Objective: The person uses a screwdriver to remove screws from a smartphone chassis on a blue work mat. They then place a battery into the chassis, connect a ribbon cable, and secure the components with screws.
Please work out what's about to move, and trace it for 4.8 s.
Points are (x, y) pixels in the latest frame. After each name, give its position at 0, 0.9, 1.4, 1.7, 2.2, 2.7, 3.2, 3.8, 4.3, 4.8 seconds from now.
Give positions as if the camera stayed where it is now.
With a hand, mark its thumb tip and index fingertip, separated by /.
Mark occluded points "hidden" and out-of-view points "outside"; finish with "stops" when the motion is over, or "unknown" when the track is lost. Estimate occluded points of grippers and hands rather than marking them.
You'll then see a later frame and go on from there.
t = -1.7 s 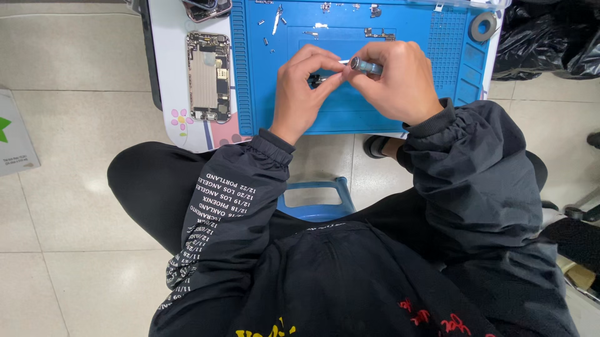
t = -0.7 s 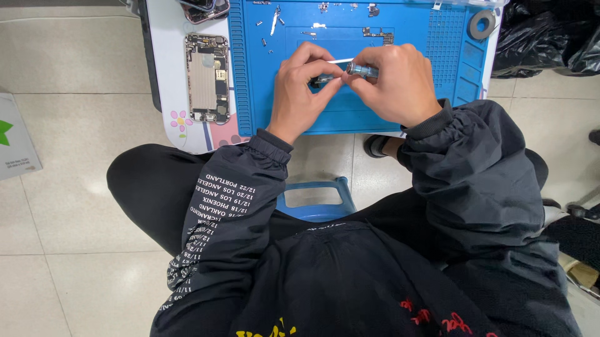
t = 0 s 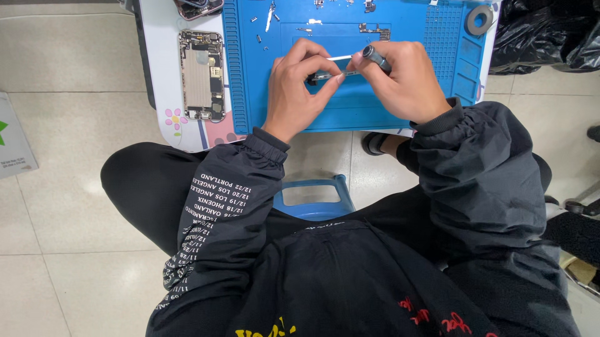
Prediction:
light blue precision screwdriver: (376, 58) (385, 59) (396, 45) (386, 44) (379, 47) stops
left hand: (341, 76)/(338, 79) (315, 74)/(325, 82) (339, 79)/(338, 74) (340, 77)/(342, 69) (344, 80)/(342, 77) stops
right hand: (355, 57)/(347, 71) (361, 64)/(368, 67) (381, 33)/(378, 51) (375, 35)/(372, 45) (368, 36)/(365, 50) stops

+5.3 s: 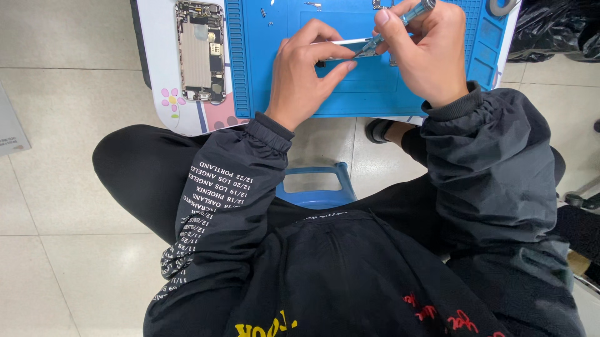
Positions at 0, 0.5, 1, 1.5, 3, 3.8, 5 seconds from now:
light blue precision screwdriver: (395, 27) (395, 28) (386, 35) (375, 46) (360, 53) (356, 55) (348, 51)
silver smartphone chassis frame: (351, 48) (347, 51) (344, 57) (343, 60) (335, 59) (334, 58) (329, 56)
left hand: (355, 61)/(353, 57) (319, 63)/(327, 68) (316, 57)/(333, 27) (326, 68)/(328, 58) (326, 60)/(327, 55) (326, 62)/(326, 53) (320, 62)/(321, 52)
right hand: (381, 18)/(386, 26) (382, 17)/(387, 27) (363, 41)/(376, 22) (354, 50)/(359, 45) (339, 53)/(348, 48) (335, 50)/(346, 46) (333, 40)/(336, 36)

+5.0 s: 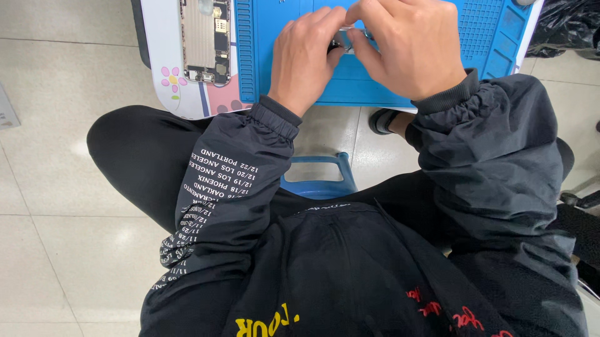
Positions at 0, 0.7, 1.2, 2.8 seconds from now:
left hand: (333, 46)/(337, 34) (332, 47)/(339, 34) (334, 46)/(338, 35) (337, 43)/(348, 13)

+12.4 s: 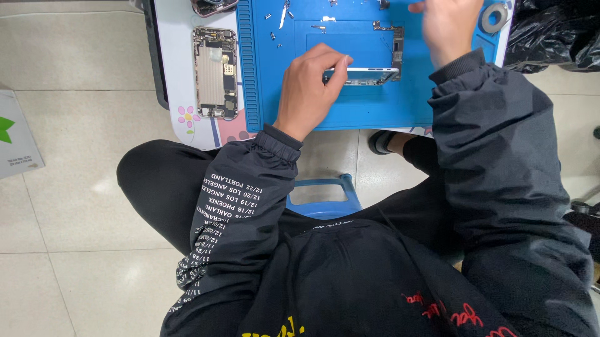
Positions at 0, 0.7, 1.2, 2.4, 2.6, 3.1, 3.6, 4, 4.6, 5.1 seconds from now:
light blue precision screwdriver: hidden (403, 47) (400, 48) (402, 49) (402, 50) (401, 48) (400, 46) (393, 48) (355, 60) (353, 58)
silver smartphone chassis frame: (360, 76) (357, 81) (355, 80) (355, 80) (355, 80) (354, 79) (353, 78) (351, 75) (335, 72) (334, 73)
left hand: (346, 60)/(351, 63) (354, 66)/(359, 57) (355, 65)/(359, 57) (355, 63)/(357, 59) (356, 63)/(357, 59) (357, 63)/(357, 60) (342, 86)/(346, 63) (318, 79)/(336, 60) stops

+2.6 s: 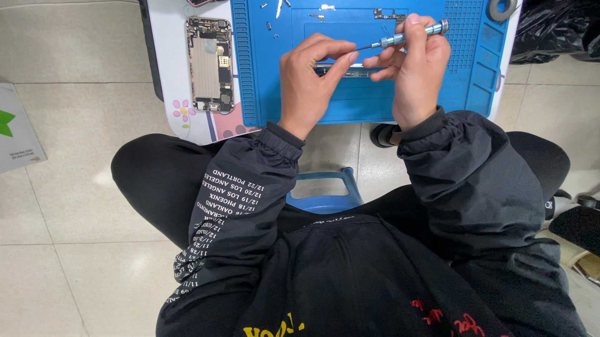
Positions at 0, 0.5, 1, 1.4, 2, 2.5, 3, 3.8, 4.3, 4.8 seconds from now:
light blue precision screwdriver: (404, 38) (403, 37) (402, 35) (394, 36) (355, 50) (352, 48) (354, 47) hidden hidden hidden
silver smartphone chassis frame: (354, 71) (353, 70) (352, 69) (350, 65) (334, 63) (333, 63) stops
left hand: (355, 53)/(356, 48) (355, 53)/(356, 50) (341, 77)/(345, 53) (316, 70)/(335, 50) (320, 70)/(335, 49) (320, 70)/(335, 49) (320, 69)/(335, 50) (316, 65)/(327, 38) (315, 67)/(330, 37) (314, 66)/(325, 43)
right hand: (412, 25)/(396, 32) (410, 25)/(395, 32) (412, 26)/(396, 29) (393, 23)/(391, 36) (339, 49)/(347, 53) (334, 49)/(344, 52) (334, 50)/(343, 51) (335, 41)/(329, 41) (331, 40)/(325, 36) (330, 39)/(332, 40)

